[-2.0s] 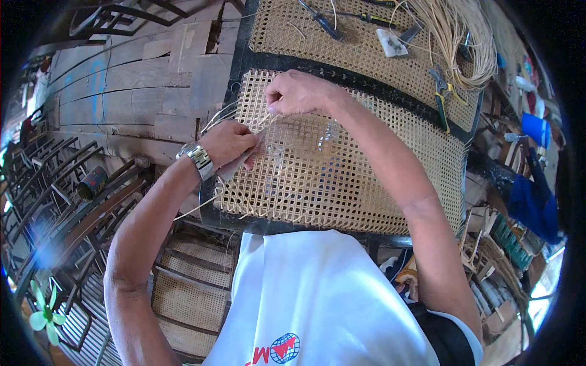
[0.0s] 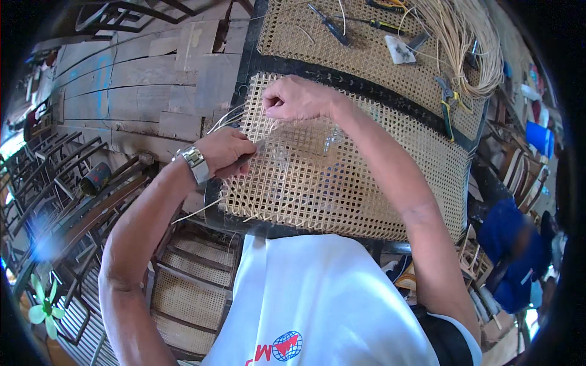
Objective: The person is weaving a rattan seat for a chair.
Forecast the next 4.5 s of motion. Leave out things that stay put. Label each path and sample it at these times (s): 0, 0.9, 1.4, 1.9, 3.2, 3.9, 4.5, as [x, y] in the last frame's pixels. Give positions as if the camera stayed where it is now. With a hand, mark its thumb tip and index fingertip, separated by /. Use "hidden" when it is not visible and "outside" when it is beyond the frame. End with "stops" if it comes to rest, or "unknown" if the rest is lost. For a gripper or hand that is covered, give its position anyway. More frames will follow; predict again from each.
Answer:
small metal knife: [244, 158] [220, 161] [213, 156] [232, 164] hidden [220, 175] [230, 163]
left hand: [255, 147]/[252, 159] [231, 153]/[212, 168] [219, 148]/[216, 165] [250, 147]/[244, 160] [166, 174]/[153, 182] [239, 154]/[232, 165] [246, 146]/[237, 165]
right hand: [269, 115]/[278, 113] [272, 131]/[274, 128] [243, 124]/[241, 124] [267, 123]/[272, 121] [254, 128]/[258, 127] [255, 130]/[260, 128] [258, 138]/[261, 132]

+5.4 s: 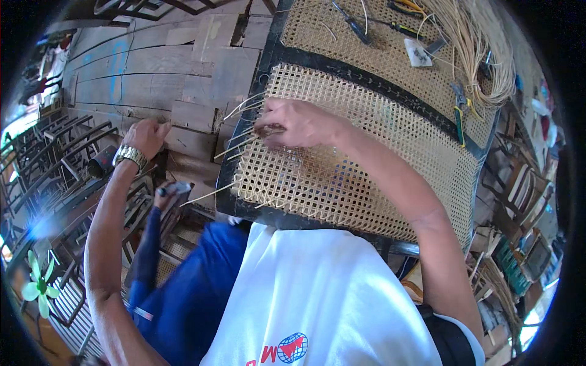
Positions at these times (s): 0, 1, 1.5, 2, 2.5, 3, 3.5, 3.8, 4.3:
small metal knife: hidden [225, 161] [234, 155] [243, 158] [243, 152] [172, 178] [232, 177] [231, 170] [230, 159]
left hand: [171, 126]/[160, 134] [240, 145]/[233, 155] [254, 144]/[242, 159] [254, 138]/[239, 149] [260, 140]/[237, 153] [175, 168]/[166, 180] [247, 156]/[240, 167] [251, 149]/[240, 167] [251, 148]/[240, 161]
right hand: [270, 144]/[265, 130] [253, 123]/[258, 124] [277, 119]/[279, 117] [272, 122]/[270, 118] [268, 134]/[266, 127] [261, 146]/[254, 137] [245, 120]/[249, 119] [254, 132]/[258, 128] [262, 131]/[265, 128]

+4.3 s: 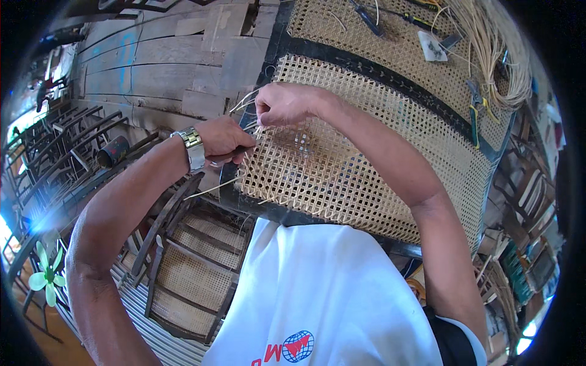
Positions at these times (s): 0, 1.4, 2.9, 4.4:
small metal knife: [234, 153] [222, 156] [252, 131] [226, 124]
left hand: [256, 141]/[245, 155] [230, 142]/[225, 156] [253, 129]/[249, 122] [240, 122]/[247, 126]
right hand: [268, 124]/[272, 121] [266, 128]/[268, 124] [269, 129]/[270, 120] [383, 205]/[401, 195]

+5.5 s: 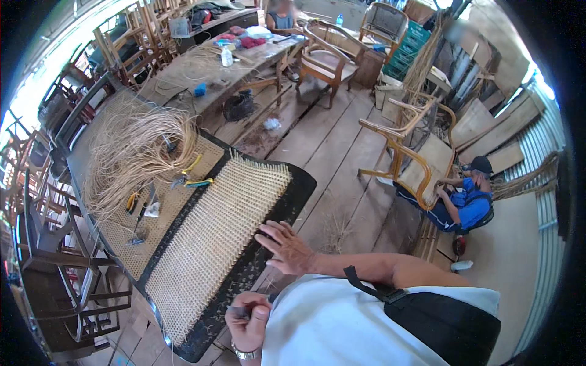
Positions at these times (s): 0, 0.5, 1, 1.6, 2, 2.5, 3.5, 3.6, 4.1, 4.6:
small metal knife: [240, 313] hidden hidden hidden [398, 167] [441, 134] [319, 154] [312, 163] [314, 158] [301, 148]
black-framed eyeglasses: hidden hidden hidden hidden hidden hidden [345, 143] [339, 140] [345, 123] [333, 126]
left hand: [258, 307]/[258, 302] outside [352, 344]/[377, 350] [323, 334]/[341, 334] [464, 187]/[438, 170] [466, 150]/[454, 140] [327, 150]/[324, 156] [320, 158]/[317, 165] [319, 153]/[314, 161] [305, 140]/[301, 148]
right hand: [271, 265]/[259, 238] [357, 262]/[358, 257] [363, 306]/[365, 308] [353, 304]/[353, 304] [421, 212]/[419, 207] [474, 144]/[464, 133] [354, 134]/[355, 138] [351, 135]/[353, 137] [353, 133]/[354, 131] [342, 132]/[344, 131]

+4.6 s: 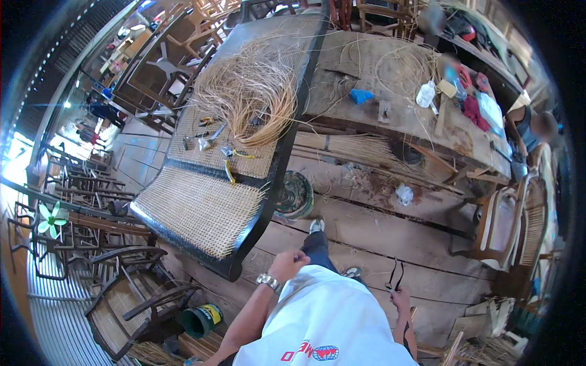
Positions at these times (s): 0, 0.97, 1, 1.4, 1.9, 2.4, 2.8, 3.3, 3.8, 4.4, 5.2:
small metal knife: [298, 259] hidden hidden hidden hidden [240, 126] [233, 134] [247, 138] [246, 138] [254, 145] [256, 143]
black-framed eyeglasses: [395, 278] [372, 144] [371, 139] [370, 85] [350, 76] stops
left hand: [308, 261]/[303, 259] [273, 143]/[267, 137] [273, 144]/[267, 138] [270, 162]/[265, 161] [278, 124]/[270, 122] [248, 120]/[251, 124] [242, 125]/[245, 130] [254, 130]/[259, 137] [257, 128]/[260, 135] [261, 134]/[264, 138] [263, 133]/[266, 138]
right hand: [390, 291]/[394, 292] [372, 170]/[375, 169] [371, 158]/[375, 158] [378, 101]/[381, 99] [364, 91]/[369, 82] [287, 127]/[287, 126] [274, 129]/[274, 125] [268, 110]/[268, 112] [266, 118]/[267, 121] [269, 119]/[265, 122] [280, 123]/[278, 125]

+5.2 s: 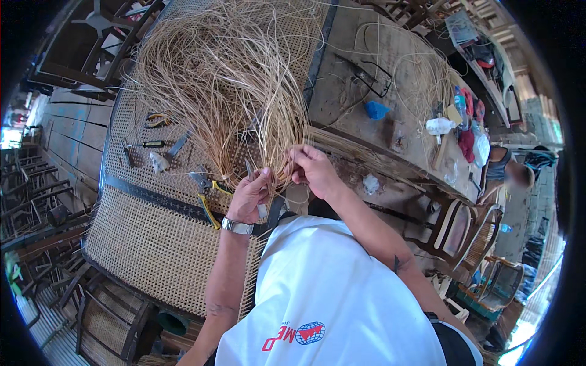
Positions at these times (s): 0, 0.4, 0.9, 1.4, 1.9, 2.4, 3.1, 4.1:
small metal knife: [255, 184] [256, 182] [253, 185] [255, 185] [233, 190] [225, 189] [232, 188] [235, 187]
left hand: [266, 169]/[270, 176] [269, 170]/[273, 177] [271, 174]/[272, 178] [273, 175]/[272, 178] [244, 175]/[249, 180] [233, 173]/[239, 177] [242, 173]/[247, 180] [241, 169]/[247, 177]
right hand: [291, 154]/[286, 154] [285, 150]/[283, 144] [280, 152]/[278, 155] [289, 137]/[291, 135] [271, 147]/[271, 149] [265, 154]/[264, 149] [272, 151]/[274, 138] [273, 162]/[271, 150]

